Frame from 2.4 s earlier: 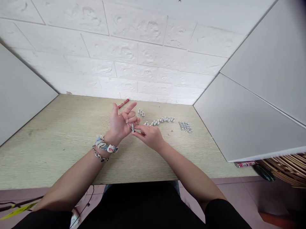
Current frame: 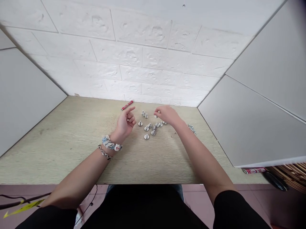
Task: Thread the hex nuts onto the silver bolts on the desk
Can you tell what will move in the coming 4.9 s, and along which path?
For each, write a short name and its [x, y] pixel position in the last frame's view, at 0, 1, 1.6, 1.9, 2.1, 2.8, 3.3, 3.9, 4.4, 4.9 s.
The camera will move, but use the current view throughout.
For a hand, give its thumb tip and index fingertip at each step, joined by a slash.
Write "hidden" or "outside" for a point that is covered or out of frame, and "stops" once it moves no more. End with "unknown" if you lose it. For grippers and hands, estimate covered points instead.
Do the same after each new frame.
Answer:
silver bolt: [146, 116] [145, 116] [147, 115] [151, 118] [153, 120] [151, 121] [151, 120] [151, 121] [149, 118] [151, 122]
flat silver washer: hidden hidden hidden [160, 113] [156, 115] [153, 118] [152, 119] [150, 121] [149, 119] hidden
left hand: [133, 111]/[135, 108] [136, 115]/[136, 107] [146, 115]/[150, 118] [152, 120]/[153, 127] [153, 124]/[152, 130] [153, 123]/[150, 130] [154, 123]/[153, 127] [154, 124]/[155, 126] [150, 121]/[150, 119] [142, 119]/[144, 118]
right hand: [155, 113]/[156, 115] [147, 114]/[147, 116] [145, 111]/[146, 115] [161, 103]/[154, 108] [160, 107]/[153, 107] [153, 115]/[150, 109] [153, 115]/[149, 107] [158, 116]/[155, 106] [151, 114]/[150, 117] [152, 118]/[155, 123]

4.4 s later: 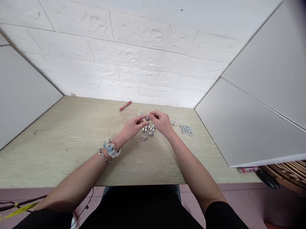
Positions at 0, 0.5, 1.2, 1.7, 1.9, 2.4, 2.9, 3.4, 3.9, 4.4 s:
silver bolt: [142, 115] [142, 115] [141, 114] [140, 114] [140, 114] [146, 123] [151, 123] stops
silver bolt: [141, 114] [141, 114] [140, 113] [139, 113] [139, 113] [145, 121] [150, 121] stops
left hand: [148, 122]/[148, 120] [140, 120]/[142, 119] [138, 118]/[141, 121] [138, 118]/[141, 120] [138, 116]/[139, 120] [151, 125]/[145, 133] [152, 125]/[148, 133] [151, 126]/[152, 128] [151, 126]/[151, 129] [152, 123]/[149, 131]
right hand: [149, 115]/[148, 118] [150, 119]/[152, 123] [138, 112]/[143, 115] [140, 112]/[142, 115] [141, 110]/[143, 114] [151, 119]/[153, 128] [160, 113]/[154, 121] [155, 121]/[153, 118] [160, 116]/[151, 115] [161, 119]/[155, 109]

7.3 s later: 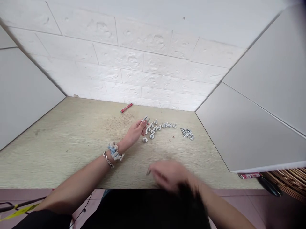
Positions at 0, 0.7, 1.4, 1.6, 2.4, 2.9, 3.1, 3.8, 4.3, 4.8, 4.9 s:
silver bolt: [147, 120] [151, 125] [152, 127] [153, 127] [168, 133] [167, 133] [168, 133] hidden hidden [166, 135] [166, 135]
silver bolt: [145, 118] [150, 123] [149, 123] [149, 123] [147, 120] [147, 120] [149, 121] [154, 123] [148, 130] [148, 133] [148, 133]
flat silver washer: hidden hidden [152, 128] [153, 128] [167, 134] [167, 135] [167, 135] hidden hidden hidden hidden
left hand: [147, 120]/[148, 126] [151, 126]/[150, 132] [150, 124]/[150, 132] [150, 124]/[150, 133] [148, 121]/[153, 125] [148, 122]/[153, 127] [150, 122]/[154, 127] [148, 122]/[153, 130] [141, 117]/[152, 119] [146, 126]/[153, 117] [143, 125]/[152, 115]
right hand: [154, 175]/[149, 176] [155, 127]/[151, 123] [150, 131]/[151, 122] [151, 131]/[152, 123] [168, 135]/[167, 130] [166, 137]/[165, 130] [166, 135]/[167, 132] [157, 123]/[153, 125] [148, 133]/[147, 130] [146, 136]/[146, 130] [146, 136]/[145, 130]

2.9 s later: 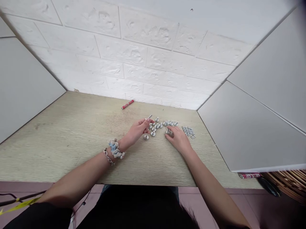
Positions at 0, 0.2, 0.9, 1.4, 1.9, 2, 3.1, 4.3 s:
silver bolt: [149, 117] [151, 118] [156, 120] [150, 127] [150, 130] [149, 130] [154, 126] [155, 124]
flat silver washer: hidden hidden [146, 129] [146, 125] hidden hidden hidden [154, 125]
left hand: [150, 119]/[155, 124] [152, 119]/[156, 124] [150, 119]/[155, 127] [143, 113]/[154, 116] [148, 123]/[156, 114] [145, 122]/[154, 112] [155, 130]/[157, 122] [153, 128]/[156, 121]
right hand: [167, 134]/[166, 128] [168, 133]/[168, 130] [159, 120]/[155, 122] [150, 130]/[149, 127] [147, 133]/[148, 127] [148, 133]/[147, 127] [153, 130]/[160, 119] [158, 123]/[154, 124]

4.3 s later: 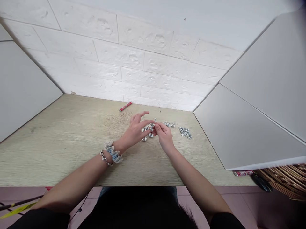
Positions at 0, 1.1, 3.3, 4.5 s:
left hand: [151, 129]/[154, 123] [156, 130]/[159, 125] [156, 131]/[155, 131] [151, 125]/[152, 124]

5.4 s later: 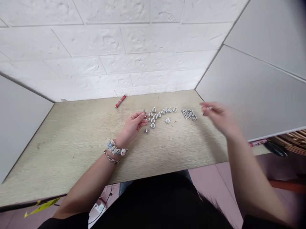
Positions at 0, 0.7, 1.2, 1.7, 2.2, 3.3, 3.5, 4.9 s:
silver bolt: [145, 114] [147, 115] [146, 116] [147, 118] stops
silver hex nut: hidden [193, 118] [149, 110] [152, 116] [151, 116] hidden hidden [152, 116]
left hand: [145, 114]/[147, 114] [148, 117]/[148, 116] [150, 120]/[147, 118] [150, 120]/[150, 117] [149, 121]/[150, 117] [150, 121]/[151, 117] [151, 122]/[151, 119] [149, 121]/[150, 115]
right hand: [201, 113]/[198, 109] [196, 120]/[192, 120] [151, 111]/[148, 108] [154, 117]/[149, 115] [153, 117]/[148, 115] [152, 117]/[149, 117] [152, 116]/[153, 120] [153, 119]/[148, 117]

